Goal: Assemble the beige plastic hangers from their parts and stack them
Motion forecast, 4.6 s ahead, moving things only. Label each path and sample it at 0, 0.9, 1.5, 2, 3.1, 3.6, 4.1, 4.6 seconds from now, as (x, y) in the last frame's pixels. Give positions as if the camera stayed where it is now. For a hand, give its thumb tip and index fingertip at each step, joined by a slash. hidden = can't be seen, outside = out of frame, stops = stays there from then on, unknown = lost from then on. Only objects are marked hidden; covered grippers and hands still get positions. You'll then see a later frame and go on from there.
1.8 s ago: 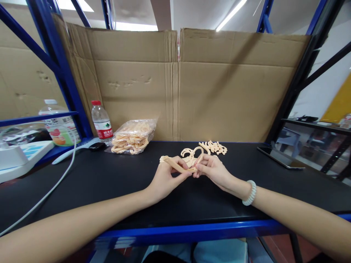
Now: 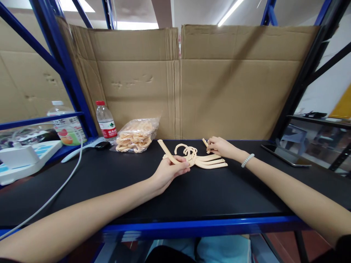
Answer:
beige plastic hanger arm: (170, 156) (169, 156) (172, 161) (173, 161) (172, 159) (170, 156) (180, 159) (175, 157)
beige plastic hanger hook: (182, 145) (181, 147) (182, 157) (183, 160) (182, 151) (182, 146) (191, 150) (191, 149)
beige plastic hanger arm: (207, 144) (192, 145) (198, 151) (202, 151) (196, 150) (209, 160) (208, 158) (204, 158)
left hand: (192, 165)/(186, 163) (192, 165)/(186, 163) (193, 173)/(189, 169) (193, 175)/(190, 171) (193, 169)/(187, 167) (189, 162)/(184, 162) (176, 156)/(172, 152) (193, 184)/(194, 167)
right hand: (211, 150)/(208, 153) (200, 156)/(198, 153) (195, 168)/(195, 161) (195, 169)/(194, 164) (192, 171)/(198, 168) (215, 161)/(215, 157) (222, 172)/(224, 169) (202, 175)/(199, 158)

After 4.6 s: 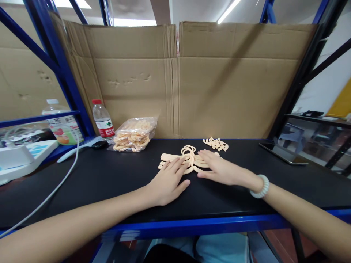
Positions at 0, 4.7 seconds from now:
beige plastic hanger: (193, 168) (190, 155)
left hand: (190, 182)/(192, 165) (188, 228)/(200, 211)
right hand: (200, 173)/(197, 156) (197, 152)/(197, 153)

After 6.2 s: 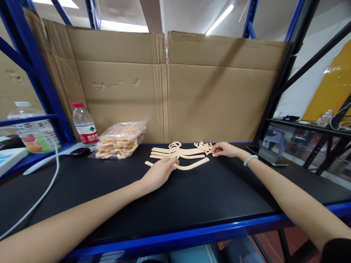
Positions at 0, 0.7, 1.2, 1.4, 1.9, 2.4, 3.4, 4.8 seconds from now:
beige plastic hanger: (175, 164) (171, 162) (169, 161) (169, 161) (170, 161) stops
small beige hanger end piece: (211, 150) (209, 145) (208, 145) (208, 147) (206, 153) (203, 155) (203, 154) (211, 159)
left hand: (175, 165)/(178, 168) (170, 163)/(175, 162) (168, 164)/(173, 162) (169, 164)/(172, 161) (172, 165)/(174, 162) (174, 166)/(177, 164) (173, 164)/(176, 163) (171, 167)/(174, 162)
right hand: (214, 156)/(213, 156) (210, 137)/(210, 139) (204, 156)/(204, 148) (203, 158)/(203, 155) (202, 160)/(202, 161) (200, 161)/(202, 163) (198, 162)/(202, 163) (217, 154)/(217, 153)

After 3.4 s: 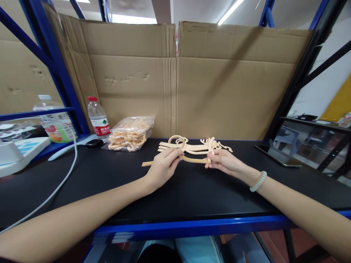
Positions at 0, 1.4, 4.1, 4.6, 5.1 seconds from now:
beige plastic hanger: (180, 156) (178, 157) (186, 161) stops
small beige hanger end piece: (211, 149) (219, 155) (227, 162) stops
beige plastic hanger: (185, 150) (185, 150) (184, 137) (182, 132) (182, 144)
left hand: (181, 158)/(184, 156) (178, 161)/(182, 156) (174, 143)/(174, 144) (174, 142)/(172, 142) (172, 155)/(173, 154)
right hand: (205, 157)/(210, 159) (226, 150)/(225, 149) unknown

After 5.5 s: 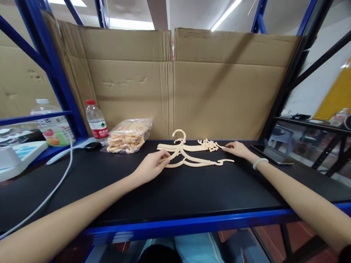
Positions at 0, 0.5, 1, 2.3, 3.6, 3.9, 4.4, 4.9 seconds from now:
small beige hanger end piece: (224, 148) (226, 148) (227, 141) (216, 149) stops
right hand: (226, 147)/(226, 149) (230, 149)/(230, 151) (217, 151)/(218, 149) (214, 159)/(215, 159) (212, 157)/(213, 158) (212, 158)/(213, 158) (213, 158)/(214, 159) (211, 156)/(213, 155)

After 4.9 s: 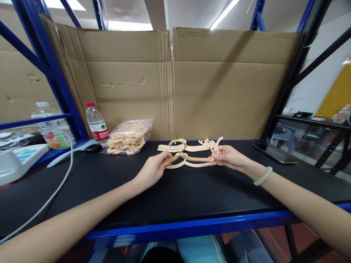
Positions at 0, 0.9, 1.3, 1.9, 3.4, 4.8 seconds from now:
beige plastic hanger: (180, 153) (175, 148) (175, 148) (182, 153) (184, 158) (183, 157)
small beige hanger end piece: (217, 147) (224, 140) (226, 141) (221, 150) (217, 156) (222, 157)
left hand: (168, 162)/(172, 163) (171, 164)/(173, 161) (171, 163)/(173, 161) (171, 164)/(174, 165) (166, 163)/(174, 163) (169, 149)/(170, 150)
right hand: (212, 157)/(213, 155) (211, 150)/(212, 148) (212, 150)/(213, 148) (227, 140)/(227, 142) (213, 163)/(211, 160) (205, 144)/(208, 143)

